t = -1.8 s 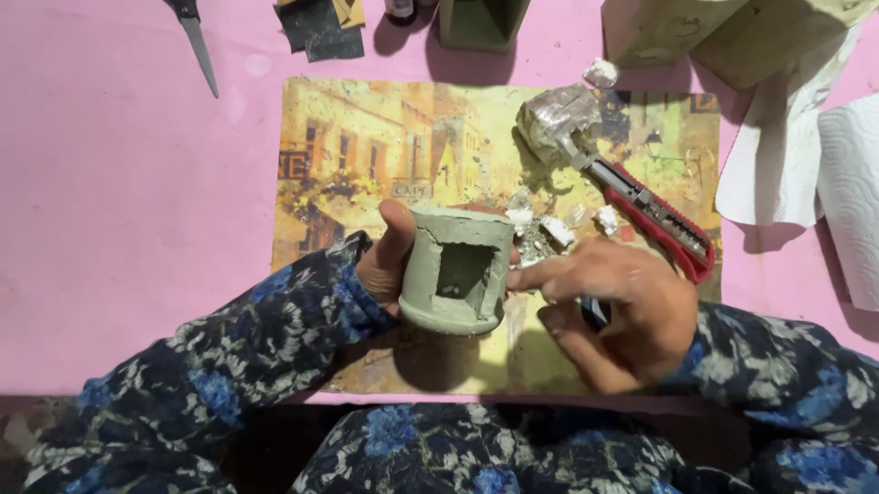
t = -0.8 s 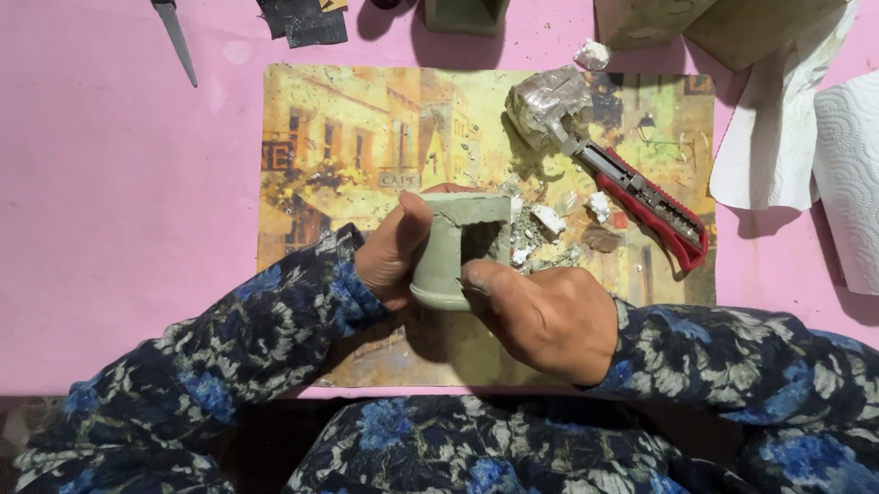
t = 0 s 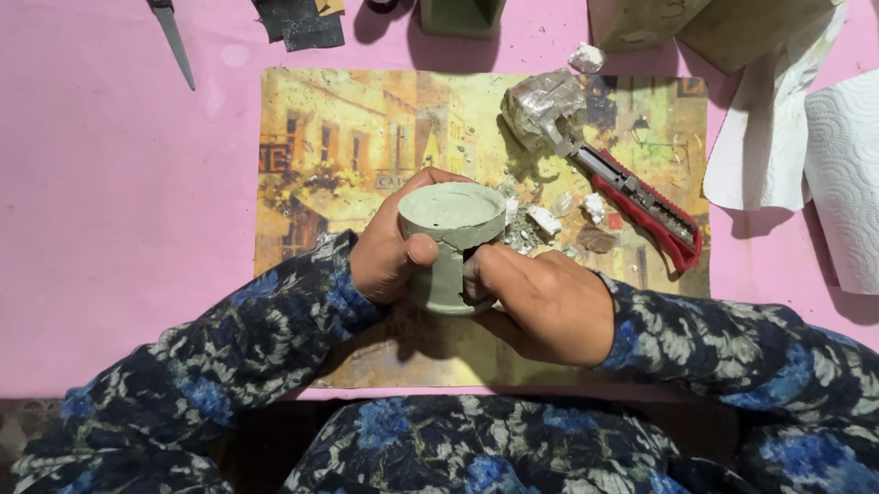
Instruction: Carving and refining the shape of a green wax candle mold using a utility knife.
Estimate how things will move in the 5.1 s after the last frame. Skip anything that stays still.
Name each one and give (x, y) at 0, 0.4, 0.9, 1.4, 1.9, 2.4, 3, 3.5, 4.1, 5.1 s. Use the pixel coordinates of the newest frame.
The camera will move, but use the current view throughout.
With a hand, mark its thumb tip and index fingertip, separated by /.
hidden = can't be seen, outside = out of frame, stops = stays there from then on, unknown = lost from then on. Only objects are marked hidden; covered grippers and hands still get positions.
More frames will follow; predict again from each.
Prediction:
pale green cylindrical candle mold: (450, 243) (436, 238) (442, 235) (438, 226) (443, 235) (443, 238) (435, 237) (434, 239) (425, 258) (446, 269)
left hand: (420, 246)/(471, 192) (389, 253)/(456, 177) (416, 296)/(460, 177) (411, 298)/(454, 169) (421, 290)/(460, 175) (415, 280)/(462, 182) (381, 218)/(463, 188) (379, 190)/(465, 196) (354, 163)/(482, 222) (395, 165)/(505, 232)
right hand: (485, 319)/(479, 280) (485, 319)/(499, 289) (479, 329)/(471, 277) (514, 301)/(487, 269) (487, 321)/(489, 285) (467, 347)/(481, 300) (501, 320)/(470, 266) (508, 273)/(472, 234) (550, 276)/(526, 256) (483, 288)/(469, 178)

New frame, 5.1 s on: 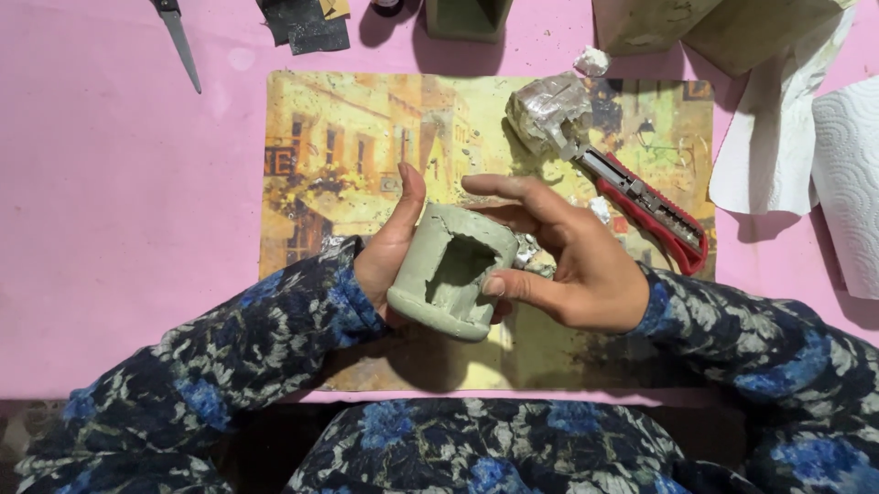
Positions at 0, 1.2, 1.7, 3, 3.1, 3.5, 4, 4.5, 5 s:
pale green cylindrical candle mold: (450, 272) (461, 271) (458, 274) (469, 287) (465, 284) (445, 250) (445, 249) (443, 246) (438, 262)
left hand: (401, 168)/(510, 235) (406, 174)/(507, 229) (401, 221)/(504, 225) (410, 312)/(504, 236) (391, 296)/(502, 232) (368, 181)/(489, 215) (383, 218)/(468, 195) (396, 189)/(481, 216) (371, 204)/(491, 215)
right hand: (488, 291)/(475, 181) (522, 207)/(480, 184) (526, 214)/(485, 192) (569, 319)/(507, 245) (595, 313)/(519, 255) (553, 208)/(561, 190) (517, 288)/(487, 240) (498, 293)/(477, 250) (529, 237)/(536, 227)

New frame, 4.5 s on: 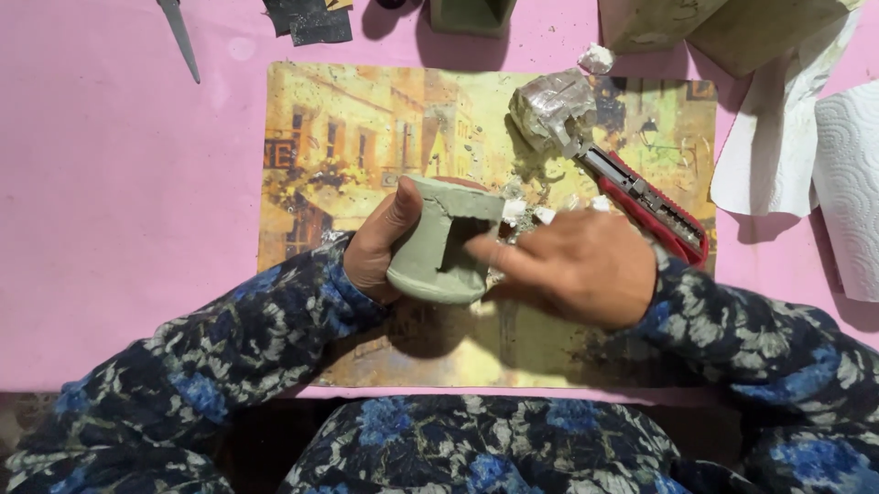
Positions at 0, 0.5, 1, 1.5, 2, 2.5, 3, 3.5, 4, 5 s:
pale green cylindrical candle mold: (445, 240) (440, 256) (436, 253) (448, 242) (451, 237) (437, 216) (439, 217) (434, 216) (433, 241) (441, 248)
left hand: (398, 181)/(483, 210) (372, 196)/(494, 209) (349, 208)/(485, 206) (393, 248)/(480, 187) (422, 280)/(471, 175) (417, 251)/(445, 152) (424, 270)/(444, 152) (414, 269)/(442, 150) (351, 196)/(475, 196) (394, 191)/(478, 209)
right hand: (500, 288)/(479, 244) (533, 231)/(541, 222) (496, 346)/(465, 270) (453, 351)/(467, 283) (455, 339)/(461, 275) (489, 311)/(454, 245) (483, 357)/(442, 244) (477, 337)/(443, 251) (536, 291)/(498, 255) (519, 278)/(477, 250)

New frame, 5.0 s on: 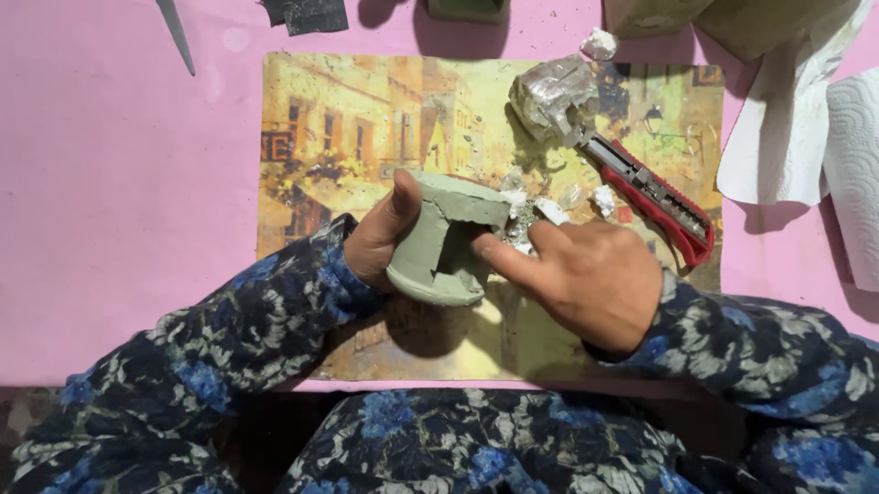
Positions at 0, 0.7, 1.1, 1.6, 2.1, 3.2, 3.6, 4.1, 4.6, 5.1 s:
pale green cylindrical candle mold: (446, 239) (438, 236) (414, 204) (430, 226) (420, 235) (454, 224) (447, 209) stops
red utility knife: (650, 195) (650, 195) (650, 195) (650, 195) (650, 195) (650, 195) (650, 195) (650, 195) (631, 176) (647, 193)
left hand: (399, 180)/(484, 200) (371, 167)/(487, 204) (320, 144)/(449, 153) (367, 195)/(466, 175) (327, 155)/(480, 197) (418, 299)/(472, 165) (415, 263)/(462, 150) (379, 182)/(467, 166) (452, 217)/(464, 163) (466, 223)/(457, 148)
right hand: (526, 269)/(483, 240) (657, 186)/(628, 162) (509, 270)/(473, 208) (575, 233)/(573, 215) (545, 301)/(512, 251) (486, 380)/(481, 311) (508, 334)/(472, 247) (579, 230)/(591, 219) (624, 179)/(655, 162) (652, 224)/(678, 179)

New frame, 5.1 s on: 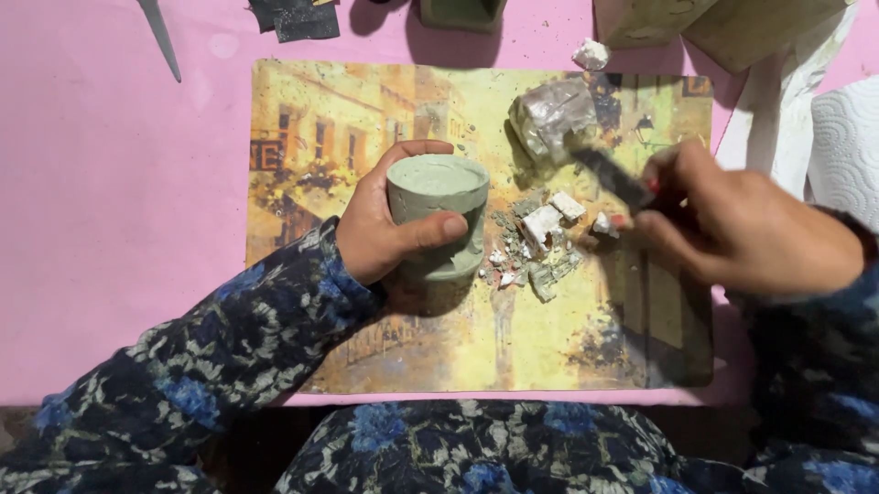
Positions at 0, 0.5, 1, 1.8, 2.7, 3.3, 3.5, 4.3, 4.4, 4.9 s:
pale green cylindrical candle mold: (438, 215) (440, 212) (447, 217) (452, 219) stops
red utility knife: (640, 196) (543, 208) (530, 209) (519, 215) (517, 213) (517, 214) (509, 229) (519, 230) (515, 232) (520, 221)
left hand: (458, 228)/(449, 151) (450, 206)/(445, 153) (467, 220)/(445, 155) (473, 225)/(451, 154) (480, 227)/(455, 154) (483, 227)/(453, 152) (488, 239)/(456, 155) (479, 230)/(453, 157) stops
right hand: (644, 227)/(670, 182) (577, 232)/(572, 213) (517, 215)/(558, 220) (513, 226)/(541, 239) (508, 223)/(539, 242) (511, 228)/(536, 244) (494, 246)/(520, 255) (518, 230)/(543, 243) (510, 243)/(544, 257) (516, 227)/(548, 240)

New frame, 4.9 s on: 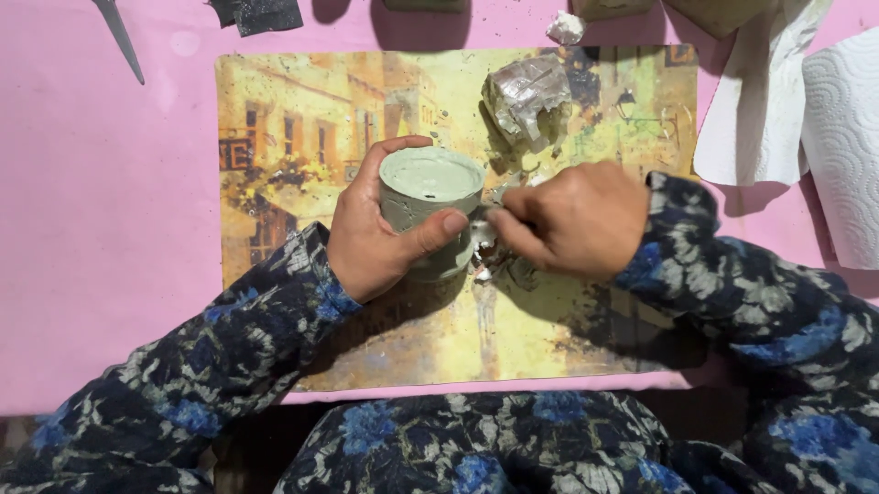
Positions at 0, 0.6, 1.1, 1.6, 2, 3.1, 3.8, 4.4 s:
right hand: (496, 214)/(530, 224) (489, 222)/(528, 237) (489, 212)/(528, 221) (492, 226)/(530, 235) (486, 212)/(521, 222) (485, 208)/(524, 214) (485, 217)/(520, 229) (481, 216)/(512, 231)

